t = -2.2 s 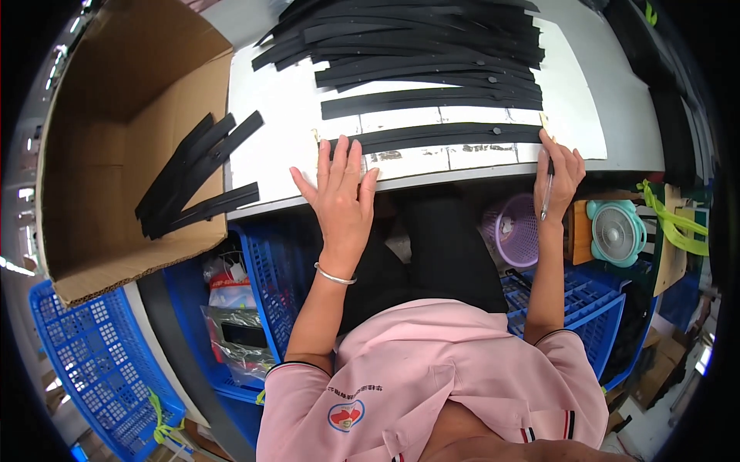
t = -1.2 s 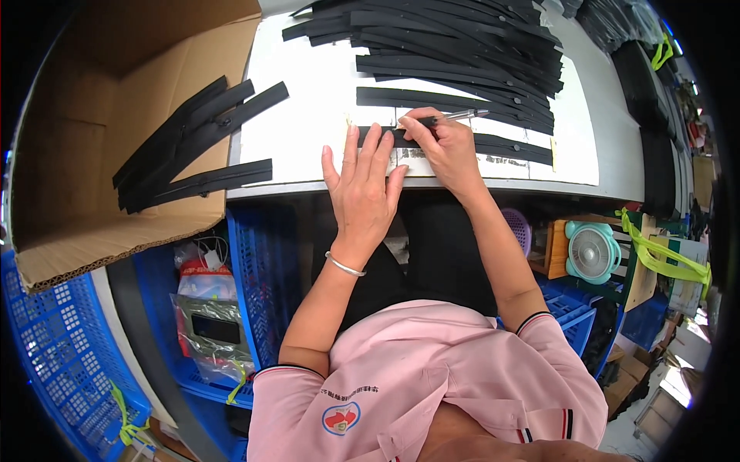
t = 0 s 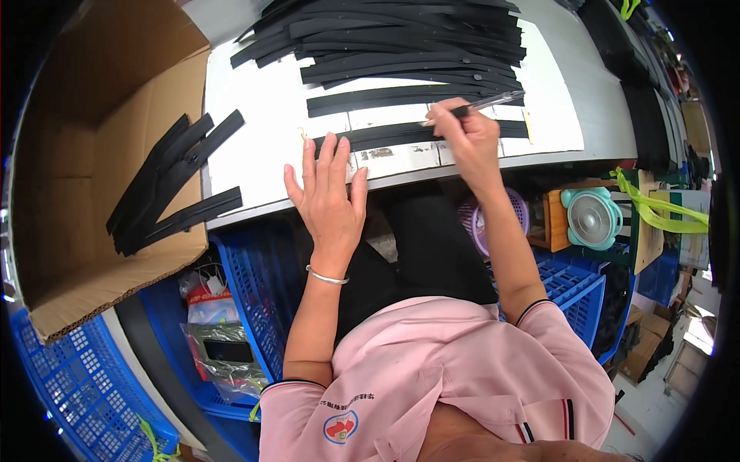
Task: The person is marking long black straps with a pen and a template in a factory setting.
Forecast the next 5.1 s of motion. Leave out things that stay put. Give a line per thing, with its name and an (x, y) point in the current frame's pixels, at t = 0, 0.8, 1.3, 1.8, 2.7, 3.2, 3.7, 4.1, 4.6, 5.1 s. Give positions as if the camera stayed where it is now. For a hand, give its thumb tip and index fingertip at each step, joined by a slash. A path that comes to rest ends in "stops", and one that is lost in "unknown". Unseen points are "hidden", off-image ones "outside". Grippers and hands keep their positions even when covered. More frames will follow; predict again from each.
clear pen with black grip: (474, 106) (461, 103) (459, 108) (534, 107) (515, 109) (514, 106) (551, 117) (550, 116) (554, 123) (516, 121)
long black strap: (416, 132) (418, 131) (416, 130) (419, 130) (414, 130) (412, 127) (417, 125) (417, 125) (417, 125) (405, 116)
long black strap: (187, 217) (187, 217) (187, 217) (187, 217) (187, 217) (187, 217) (187, 217) (187, 217) (187, 217) (171, 225)
left hand: (361, 172)/(346, 144) (416, 153)/(412, 129) (419, 140)/(415, 135) (413, 140)/(410, 135) (480, 131)/(480, 124) (480, 130)/(480, 122) (568, 302)/(588, 291) (579, 395)/(594, 359) (334, 208)/(331, 186) (223, 236)/(209, 201)
right hand: (430, 109)/(423, 115) (428, 109)/(430, 114) (428, 119)/(433, 130) (499, 102)/(491, 113) (491, 107)/(489, 119) (490, 116)/(491, 125) (526, 107)/(516, 112) (526, 105)/(516, 109) (530, 106)/(519, 98) (491, 107)/(491, 95)

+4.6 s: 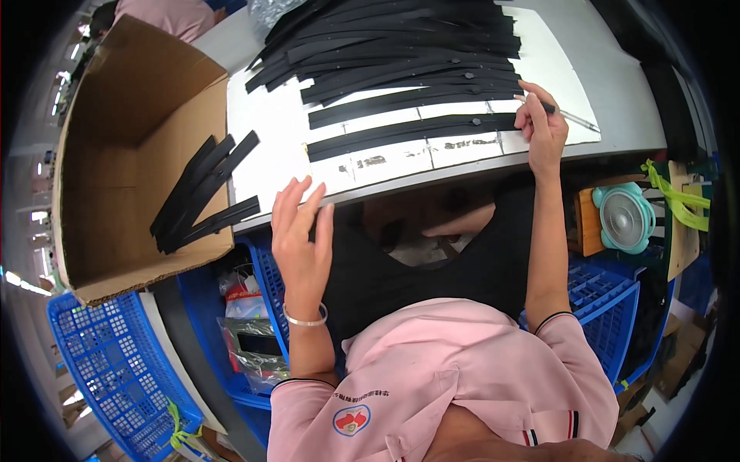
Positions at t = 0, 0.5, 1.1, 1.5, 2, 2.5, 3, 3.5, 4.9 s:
clear pen with black grip: (557, 112) (521, 115) (497, 95) (511, 116) (480, 176) (534, 167) (492, 152) (389, 106) (408, 110)
long black strap: (416, 129) (404, 121) (396, 81) hidden hidden hidden hidden hidden hidden
long black strap: (210, 225) (201, 227) (225, 228) (332, 152) (376, 142) (413, 128) (404, 131) (396, 134) (405, 130)
left hand: (330, 211)/(326, 191) (249, 237)/(235, 206) (266, 199)/(262, 192) (434, 143)/(426, 121) (436, 159)/(420, 121) (377, 176)/(341, 146) (369, 178)/(333, 149) (372, 176)/(336, 148) (370, 178)/(339, 149)
right hand: (529, 97)/(518, 90) (493, 103)/(492, 90) (475, 83)/(482, 68) (496, 95)/(494, 86) (470, 152)/(477, 136) (520, 139)/(526, 122) (461, 125)/(454, 107) (356, 120)/(359, 124) (375, 128)/(377, 131)

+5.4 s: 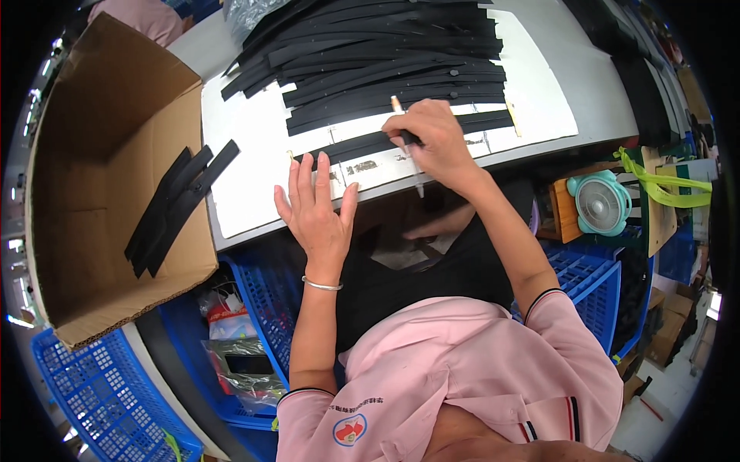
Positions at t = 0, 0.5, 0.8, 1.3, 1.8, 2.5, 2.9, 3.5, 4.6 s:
clear pen with black grip: (408, 143) (430, 137) (427, 137) (456, 115) (441, 111) (435, 116) (498, 168) (487, 162) (491, 108)
left hand: (353, 187)/(323, 158) (349, 190)/(320, 160) (361, 178)/(342, 148) (407, 143)/(403, 139) (405, 143)/(403, 139) (402, 144)/(401, 138) (398, 144)/(398, 139) (435, 133)/(434, 126) (461, 129)/(459, 123)
right hand: (402, 138)/(392, 129) (414, 137)/(410, 119) (411, 138)/(406, 120) (417, 115)/(413, 109) (412, 117)/(412, 120) (409, 125)/(418, 136) (475, 136)/(483, 120) (482, 139)/(491, 120) (474, 107)/(475, 114)

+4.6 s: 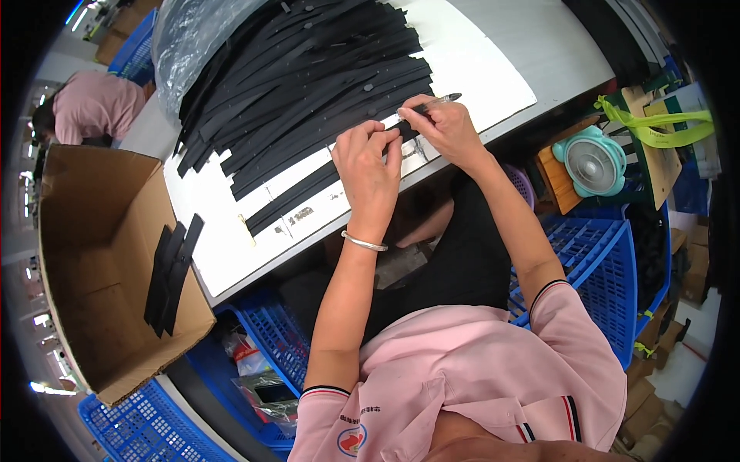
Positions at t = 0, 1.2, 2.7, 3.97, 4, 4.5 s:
clear pen with black grip: (427, 106) (434, 116) (415, 178) (470, 147) (470, 147) (345, 149)
long black strap: (340, 169) (329, 155) hidden hidden hidden hidden
long black strap: (180, 267) (180, 267) (312, 175) (355, 159) (355, 159) (365, 153)
left hand: (398, 141)/(394, 135) (281, 182)/(279, 167) (331, 96)/(320, 94) (312, 224)/(280, 204) stops
right hand: (406, 112)/(412, 118) (409, 112)/(407, 99) (401, 169)/(400, 157) (452, 129)/(446, 117) (452, 129)/(447, 117) (310, 169)/(309, 172)

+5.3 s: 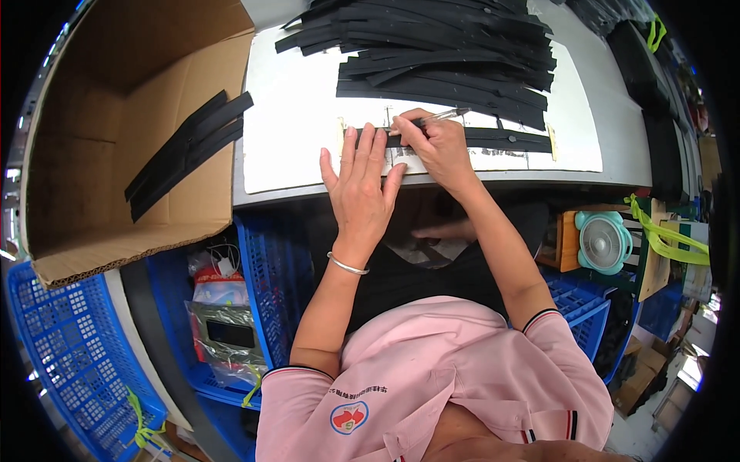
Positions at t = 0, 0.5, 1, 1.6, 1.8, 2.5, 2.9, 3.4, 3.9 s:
clear pen with black grip: (430, 119) (425, 122) (503, 122) (494, 128) (499, 128) (527, 130) (551, 130) (542, 130) (544, 133)
long black strap: (453, 136) (454, 135) (447, 137) (450, 137) (449, 139) (446, 138) (447, 135) (438, 135) hidden
left hand: (398, 168)/(382, 134) (399, 168)/(382, 133) (390, 168)/(377, 133) (453, 148)/(451, 136) (452, 146)/(451, 141) (448, 146)/(445, 141) (457, 143)/(459, 132) (507, 143)/(508, 136) unknown
right hand: (397, 125)/(400, 131) (398, 133)/(397, 140) (475, 115)/(469, 124) (467, 118)/(467, 126) (473, 121)/(468, 130) (501, 124)/(491, 131) (534, 119)/(523, 128) (523, 121)/(517, 128) (524, 129)/(519, 140)

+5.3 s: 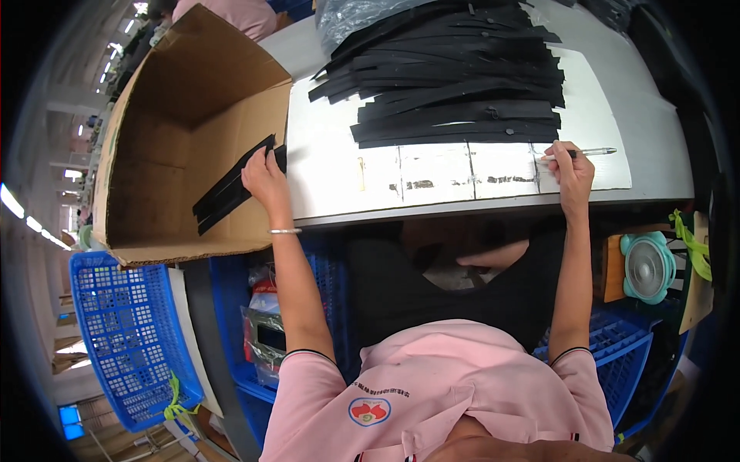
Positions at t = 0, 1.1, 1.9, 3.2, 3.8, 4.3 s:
clear pen with black grip: (579, 154) (570, 211) (471, 156) (450, 153) (503, 147) (499, 150)
long black strap: (237, 181) (470, 165) (456, 168) stops
left hand: (271, 153)/(265, 151) (438, 187)/(431, 163) (410, 195)/(395, 170) (410, 194)/(399, 171) (406, 195)/(394, 172) (464, 177)/(462, 167)
right hand: (555, 144)/(547, 151) (561, 182)/(565, 164) (443, 154)/(438, 150) (419, 164)/(419, 170) (477, 145)/(482, 154) (474, 150)/(480, 159)

